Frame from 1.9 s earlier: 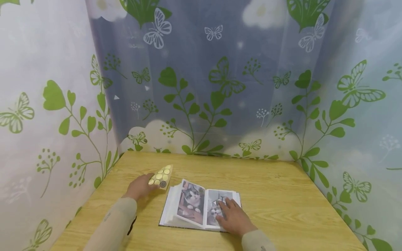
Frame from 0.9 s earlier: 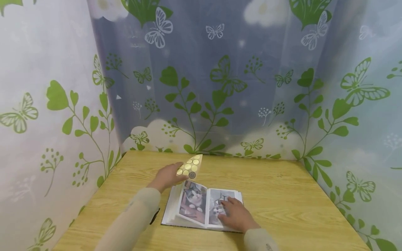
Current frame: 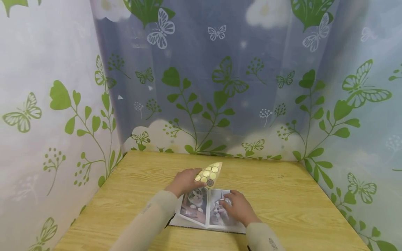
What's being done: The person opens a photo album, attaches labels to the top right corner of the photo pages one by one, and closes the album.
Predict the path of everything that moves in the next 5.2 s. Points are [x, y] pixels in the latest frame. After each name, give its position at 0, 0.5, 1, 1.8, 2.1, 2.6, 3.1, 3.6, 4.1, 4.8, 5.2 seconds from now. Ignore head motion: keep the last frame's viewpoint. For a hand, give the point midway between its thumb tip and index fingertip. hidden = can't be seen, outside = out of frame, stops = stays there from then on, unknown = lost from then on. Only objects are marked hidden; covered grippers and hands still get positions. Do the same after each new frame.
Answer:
yellow sticker sheet: [209, 174] [215, 179] [215, 178] [225, 173] [222, 174] [219, 173] [215, 172] [208, 163] [206, 163] [207, 174] [190, 174]
round dark sticker: [210, 183] [215, 187] [218, 187] [224, 177] [222, 178] [220, 179] [217, 180] [216, 182] [216, 184] [223, 185] [226, 189]
left hand: [204, 174] [209, 178] [210, 177] [213, 178] [214, 175] [214, 175] [211, 176] [214, 178] [214, 179] [203, 177] [187, 175]
right hand: [221, 195] [221, 184] [223, 181] [228, 174] [226, 175] [226, 176] [218, 177] [215, 178] [217, 179] [223, 181] [227, 185]

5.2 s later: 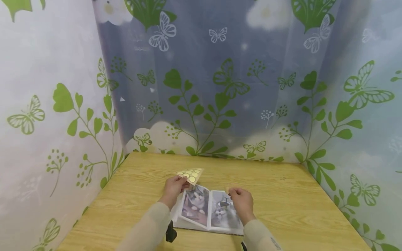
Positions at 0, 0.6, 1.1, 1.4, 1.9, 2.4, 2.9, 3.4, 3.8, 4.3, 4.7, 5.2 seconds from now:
yellow sticker sheet: [191, 175] [152, 183] stops
round dark sticker: [227, 190] [229, 192] [230, 194] [230, 194] [232, 194] [233, 193] [241, 192] [238, 191] [234, 192] hidden hidden hidden
left hand: [188, 177] [162, 183] [184, 176] [199, 180] [213, 198] [219, 206] stops
right hand: [228, 186] [230, 188] [230, 189] [231, 189] [234, 189] [236, 189] [242, 187] [239, 186] [234, 188] [229, 194] [227, 196] [225, 197]

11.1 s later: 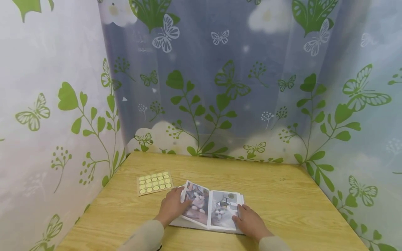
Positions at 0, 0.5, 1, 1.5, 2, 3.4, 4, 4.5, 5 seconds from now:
left hand: [188, 190] [179, 189] [178, 191] [178, 192] [178, 194] [179, 197] [179, 196] [180, 192] [183, 186]

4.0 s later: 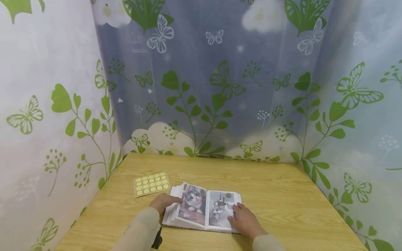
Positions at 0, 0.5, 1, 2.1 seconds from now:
photo album: [205, 209] [205, 208] [202, 207] [214, 206]
left hand: [176, 197] [177, 193] [180, 186] [207, 183]

